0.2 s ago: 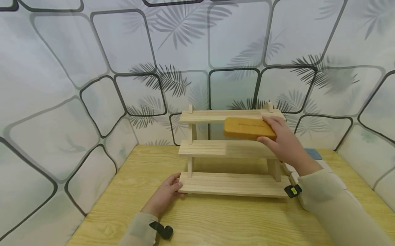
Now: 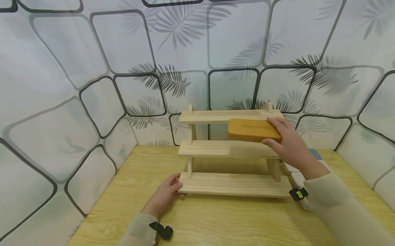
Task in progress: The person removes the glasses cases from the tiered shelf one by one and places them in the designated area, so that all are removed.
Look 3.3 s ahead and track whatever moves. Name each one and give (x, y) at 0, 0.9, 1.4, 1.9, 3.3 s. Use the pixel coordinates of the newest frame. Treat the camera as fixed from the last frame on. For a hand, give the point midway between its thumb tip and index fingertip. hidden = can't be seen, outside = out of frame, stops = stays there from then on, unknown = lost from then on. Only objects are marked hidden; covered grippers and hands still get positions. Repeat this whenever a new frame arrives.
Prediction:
orange glasses case: (254, 130) (281, 145) (299, 164) (317, 180) (340, 220)
right hand: (264, 129) (291, 144) (308, 161) (324, 176) (344, 214)

